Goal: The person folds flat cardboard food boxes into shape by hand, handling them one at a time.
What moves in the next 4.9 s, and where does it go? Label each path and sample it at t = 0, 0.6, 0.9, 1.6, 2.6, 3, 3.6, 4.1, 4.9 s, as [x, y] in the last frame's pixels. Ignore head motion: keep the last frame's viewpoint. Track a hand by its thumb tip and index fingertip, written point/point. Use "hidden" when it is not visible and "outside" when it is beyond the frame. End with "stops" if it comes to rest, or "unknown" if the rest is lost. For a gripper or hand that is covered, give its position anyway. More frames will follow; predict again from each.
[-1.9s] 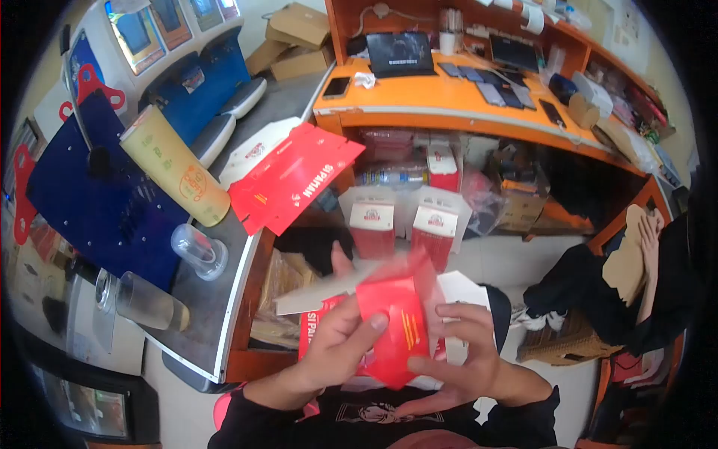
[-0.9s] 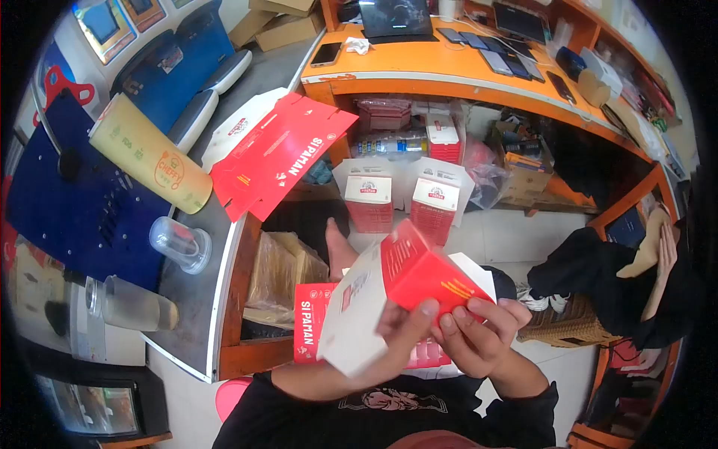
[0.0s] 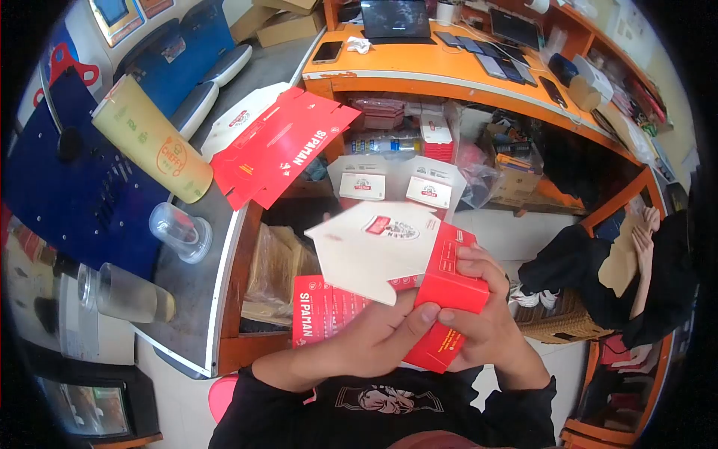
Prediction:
red and white cardboard food box: [421, 275] [426, 284] [462, 296] [428, 299] [445, 274] [442, 274] [486, 262] [507, 278] [464, 306]
stack of nested red food boxes: [331, 312] [331, 312] [331, 312] [331, 312] [331, 312] [331, 312] [331, 312] [331, 312] [409, 315]
left hand: [430, 308]/[451, 297] [423, 304]/[450, 291] [399, 265]/[410, 261] [384, 301]/[379, 257] [423, 337]/[377, 232] [420, 326]/[386, 234] [482, 262]/[459, 197] [459, 257]/[455, 232] [443, 284]/[446, 273]
right hand: [426, 345]/[439, 313] [440, 351]/[452, 325] [496, 345]/[519, 280] [476, 318]/[472, 280] [471, 343]/[472, 281] [475, 337]/[468, 281] [481, 333]/[527, 297] [487, 334]/[486, 326] [457, 359]/[449, 337]

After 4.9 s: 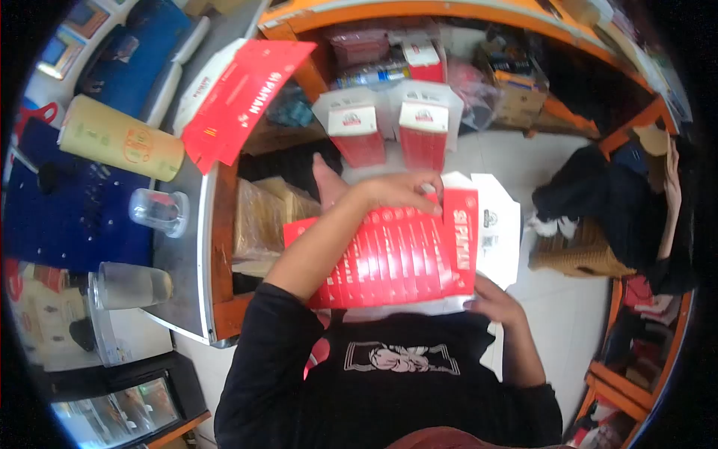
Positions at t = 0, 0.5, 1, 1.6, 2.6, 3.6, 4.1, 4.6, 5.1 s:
red and white cardboard food box: [466, 239] [457, 255] [451, 261] [448, 265] [456, 281] [452, 262] [459, 267] [456, 261] [456, 261]
red and white cardboard food box: [233, 98] [233, 98] [233, 98] [233, 98] [233, 98] [233, 98] [233, 98] [237, 93] [204, 43]
stack of nested red food boxes: [376, 258] [378, 261] [378, 261] [376, 265] [386, 278] [371, 265] [374, 265] stops
left hand: [436, 215]/[440, 202] [429, 219]/[435, 200] [426, 228]/[431, 211] [425, 231]/[430, 213] [432, 281]/[451, 229] [454, 218]/[412, 218] [461, 227]/[422, 226] [277, 111]/[263, 103] [179, 85]/[179, 82]
right hand: [462, 301]/[452, 276] [454, 218]/[452, 200] [456, 231]/[445, 213] [445, 235]/[437, 213] [451, 243]/[457, 206] [453, 305]/[439, 295] [431, 327]/[430, 310] [471, 241]/[470, 243] [477, 240]/[473, 240]

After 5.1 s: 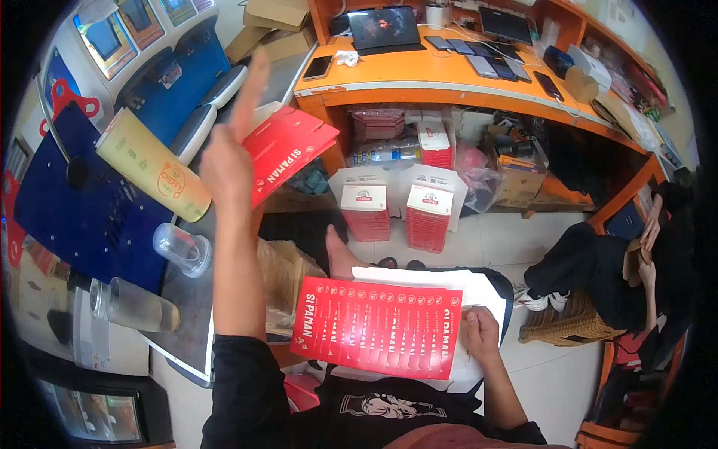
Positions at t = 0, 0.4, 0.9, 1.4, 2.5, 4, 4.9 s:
red and white cardboard food box: [249, 101] [259, 162] [315, 270] [380, 231] [482, 330] [463, 285] [470, 279]
left hand: [228, 140]/[226, 136] [182, 196]/[202, 189] [277, 222]/[317, 184] [319, 274]/[319, 239] [397, 346]/[392, 340] [471, 353]/[481, 345] [451, 378]/[458, 365]
right hand: [470, 316]/[466, 316] [453, 295]/[475, 270] [416, 329]/[402, 309] [421, 260]/[497, 172] [567, 272]/[569, 224] [520, 351]/[531, 340] [503, 377]/[508, 374]

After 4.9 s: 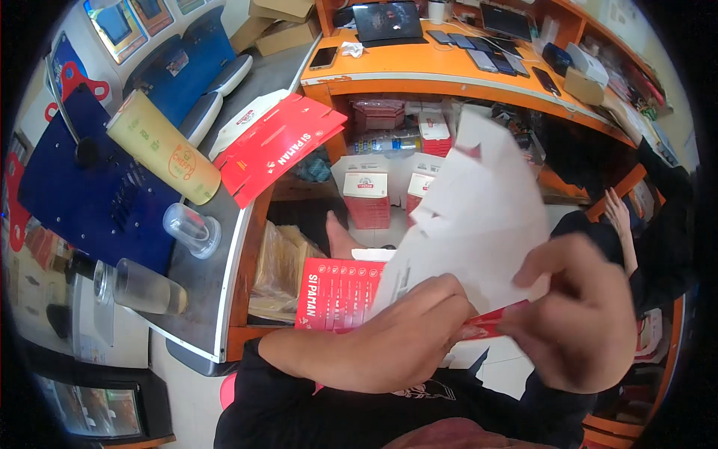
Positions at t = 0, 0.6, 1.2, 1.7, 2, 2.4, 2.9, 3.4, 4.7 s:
red and white cardboard food box: [477, 241] [474, 254] [452, 294] [451, 186] [452, 196] [430, 204] [447, 236] [449, 311] [440, 243]
left hand: [464, 335]/[470, 320] [444, 347]/[456, 338] [449, 315]/[457, 310] [429, 172]/[455, 173] [446, 206]/[462, 213] [452, 237]/[461, 231] [450, 300]/[466, 284] [441, 349]/[458, 342] [430, 304]/[429, 297]
right hand: [513, 325]/[519, 317] [481, 345]/[485, 299] [473, 303]/[457, 262] [433, 298]/[448, 276] [463, 279]/[474, 266] [459, 292]/[466, 292] [451, 323]/[480, 302] [445, 348]/[471, 253] [466, 273]/[488, 227]

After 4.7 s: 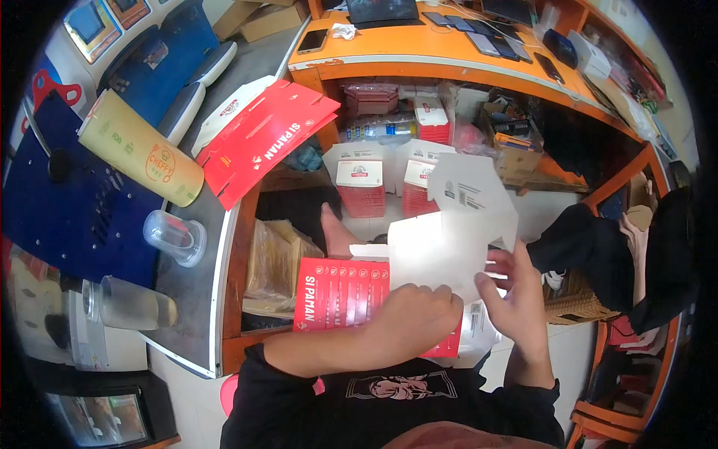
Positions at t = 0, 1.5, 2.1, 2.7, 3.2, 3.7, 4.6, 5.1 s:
red and white cardboard food box: [449, 247] [430, 270] [438, 252] [428, 241] [419, 251] [470, 276] [468, 296] [456, 263]
left hand: [438, 314]/[438, 306] [436, 319]/[454, 302] [438, 246]/[443, 215] [414, 221]/[430, 203] [448, 268]/[451, 243] [445, 292]/[440, 269] [425, 350]/[435, 261] [420, 321]/[390, 221]
right hand: [478, 280]/[501, 229] [467, 308]/[463, 294] [421, 352]/[456, 297] [464, 295]/[473, 275] [459, 289]/[470, 280] [481, 314]/[502, 244] [506, 273]/[497, 247] [486, 318]/[501, 255]

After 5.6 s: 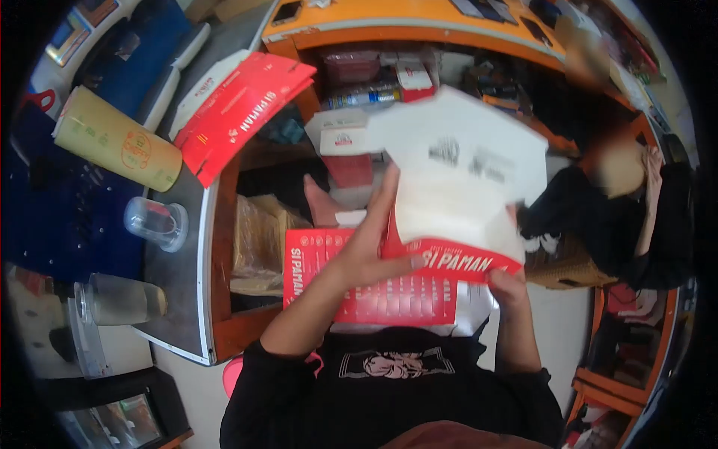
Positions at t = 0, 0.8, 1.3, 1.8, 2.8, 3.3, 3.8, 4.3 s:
red and white cardboard food box: [448, 301] [445, 280] [443, 281] [444, 284] [442, 288] [444, 282] stops
red and white cardboard food box: [458, 219] [494, 274] [474, 275] [475, 277] [466, 283] stops
stack of nested red food boxes: [365, 286] [382, 274] [396, 274] [393, 273] [381, 281] stops
left hand: [417, 261]/[390, 172] [456, 232]/[458, 233] [456, 237]/[459, 233] [454, 239]/[455, 230] [453, 242]/[454, 232] [456, 237]/[461, 226] [475, 231]/[456, 241] [470, 237]/[450, 234]
right hand: [493, 274]/[505, 208] [485, 329]/[483, 322] [458, 325]/[453, 312] [464, 317]/[450, 309] [468, 236]/[465, 240] [473, 242]/[471, 222] [468, 249]/[465, 243] [451, 250]/[458, 227]

